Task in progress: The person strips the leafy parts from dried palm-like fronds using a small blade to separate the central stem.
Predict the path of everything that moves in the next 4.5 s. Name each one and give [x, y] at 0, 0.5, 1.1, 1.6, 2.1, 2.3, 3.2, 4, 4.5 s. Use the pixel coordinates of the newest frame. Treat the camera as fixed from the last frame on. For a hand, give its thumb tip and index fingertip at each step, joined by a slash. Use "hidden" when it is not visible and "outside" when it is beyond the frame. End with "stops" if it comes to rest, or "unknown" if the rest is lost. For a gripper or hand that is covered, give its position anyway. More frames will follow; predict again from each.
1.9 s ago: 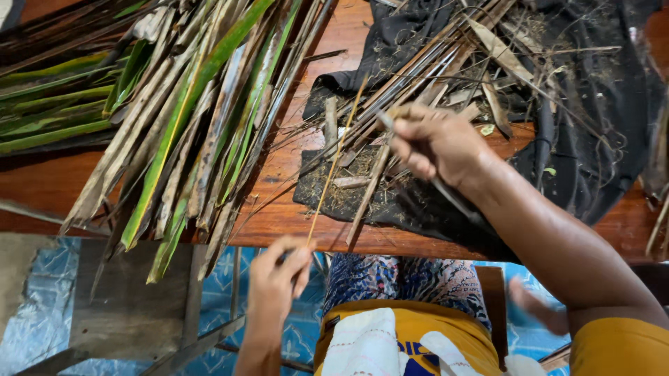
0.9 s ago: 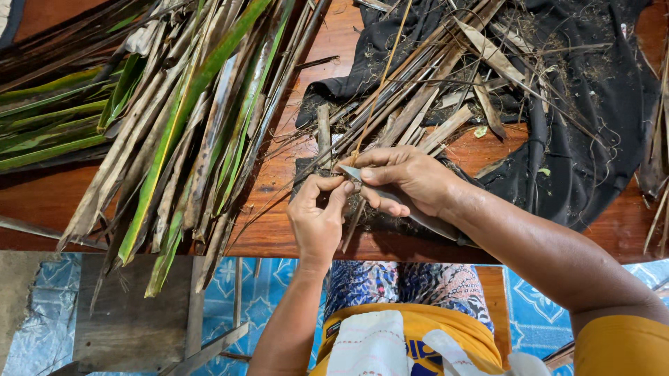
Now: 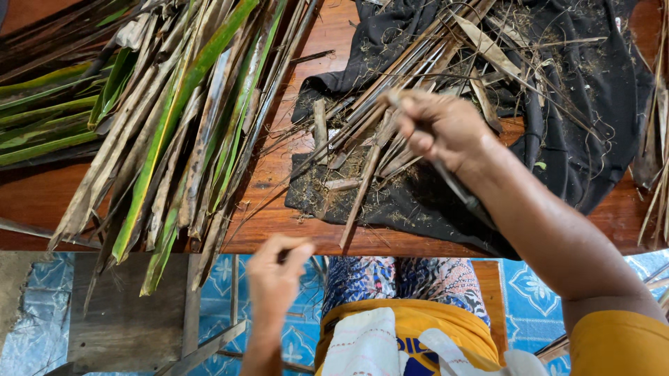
small knife: [444, 172] [430, 174] [424, 181] [419, 179] [432, 165] [436, 163] [401, 197] [402, 195] [419, 176]
thin palm leaf midrib: [258, 228] [183, 317] [243, 246] [285, 195] [342, 162] [345, 160] [372, 101] [367, 98] [369, 132]
left hand: [305, 244]/[306, 246] [21, 250]/outside [165, 165]/[174, 160] [335, 163]/[318, 164] [315, 214]/[315, 191] [313, 211]/[318, 193] [339, 194]/[346, 194] [347, 192]/[359, 200] [331, 244]/[342, 249]
right hand: [402, 102]/[382, 105] [395, 123]/[391, 121] [386, 138]/[374, 131] [380, 133]/[363, 119] [400, 112]/[389, 102] [406, 106]/[393, 93] [359, 170]/[344, 174] [363, 170]/[351, 172] [376, 139]/[361, 143]

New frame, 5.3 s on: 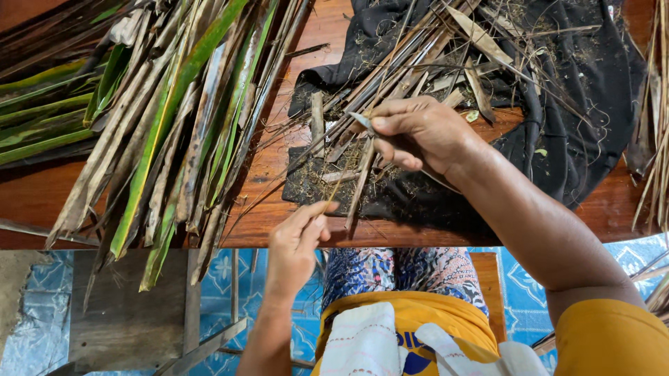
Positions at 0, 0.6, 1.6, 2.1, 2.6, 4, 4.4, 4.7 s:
small knife: [418, 164] [460, 126] [409, 184] [400, 181] [399, 189] [432, 166] [436, 162] [426, 167]
thin palm leaf midrib: [361, 144] [290, 180] [311, 152] [345, 143] [340, 142] [370, 152] [372, 147] [368, 145]
left hand: [319, 220]/[335, 208] [194, 259]/[204, 244] [302, 207]/[312, 197] [335, 185]/[346, 182] [335, 169]/[345, 165] [355, 199]/[366, 199] [356, 196]/[371, 185] [368, 132]/[380, 135]
right hand: [376, 125]/[364, 128] [431, 61]/[410, 59] [367, 138]/[342, 128] [361, 147]/[347, 131] [357, 160]/[339, 144] [393, 109]/[377, 100] [398, 99]/[387, 88] [390, 109]/[381, 100]

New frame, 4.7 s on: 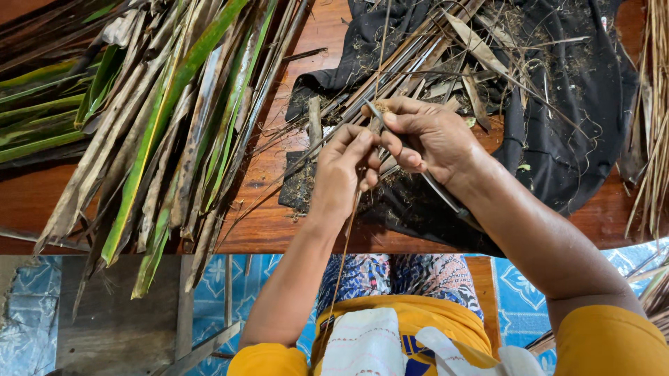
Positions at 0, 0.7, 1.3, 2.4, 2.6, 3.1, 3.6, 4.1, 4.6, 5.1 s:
small knife: [423, 173] [438, 155] [451, 157] [434, 168] [434, 172] [411, 195] [419, 190] [427, 179] [445, 165] [462, 146]
thin palm leaf midrib: [366, 151] [375, 117] [379, 148] [380, 141] [377, 141] [353, 150] [363, 150] [371, 156] [381, 157] [384, 160]
left hand: [366, 138]/[378, 142] [367, 121]/[372, 133] [353, 210]/[356, 221] [369, 171]/[379, 179] [366, 173]/[373, 182] [347, 152]/[354, 153] [356, 162]/[363, 162] [357, 190]/[369, 192] [355, 230]/[364, 236] [326, 263]/[332, 270]
right hand: [388, 115]/[379, 107] [408, 92]/[391, 82] [422, 83]/[404, 70] [404, 103]/[393, 91] [398, 109]/[380, 96] [367, 147]/[357, 135] [376, 137]/[369, 127] [390, 120]/[381, 109] [413, 97]/[399, 84] [439, 71]/[430, 56]

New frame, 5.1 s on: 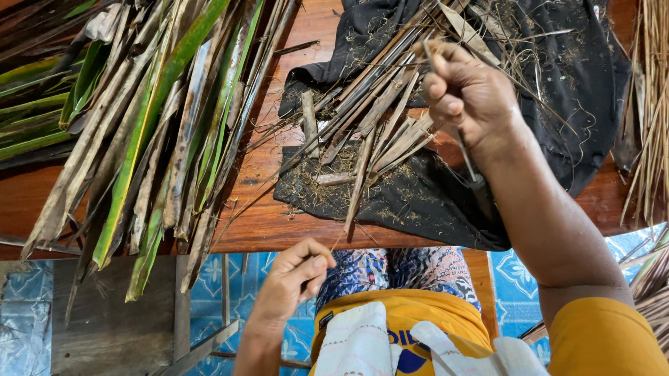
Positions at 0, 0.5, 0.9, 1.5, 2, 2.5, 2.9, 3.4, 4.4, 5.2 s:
small knife: [460, 139] [414, 189] [401, 197] [403, 195] [410, 189] [429, 173] [456, 139] [396, 206] [413, 181] [407, 190]
thin palm leaf midrib: [382, 155] [321, 179] [343, 152] [344, 150] [349, 148] [360, 154] [360, 152] [337, 176] [348, 154] [341, 154]
left hand: [325, 261]/[331, 268] [317, 199]/[324, 196] [339, 158]/[346, 158] [340, 154]/[349, 154] [343, 164]/[354, 164] [340, 205]/[352, 207] [305, 241]/[315, 248] [336, 190]/[345, 184] [332, 184]/[340, 179] [340, 174]/[344, 170]
right hand: [436, 63]/[427, 48] [371, 131]/[355, 122] [354, 155]/[342, 141] [355, 151]/[349, 143] [364, 141]/[354, 134] [389, 108]/[378, 99] [432, 66]/[419, 51] [350, 159]/[333, 156] [371, 130]/[352, 117] [359, 143]/[345, 130]

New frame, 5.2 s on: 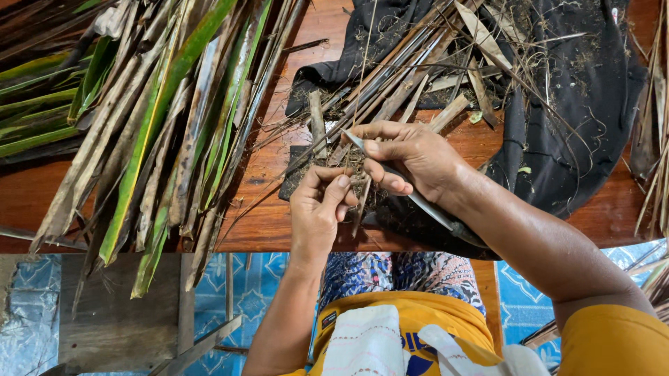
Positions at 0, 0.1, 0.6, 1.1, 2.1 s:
small knife: [414, 195] [414, 195] [421, 186] [426, 181] [409, 201]
left hand: [346, 177]/[350, 173] [346, 179]/[350, 174] [348, 195]/[354, 189] [346, 208]/[351, 204] [341, 168]/[351, 165]
right hand: [367, 147]/[352, 132] [368, 145]/[353, 131] [377, 132]/[364, 119] [383, 123]/[373, 111] [365, 154]/[345, 140]

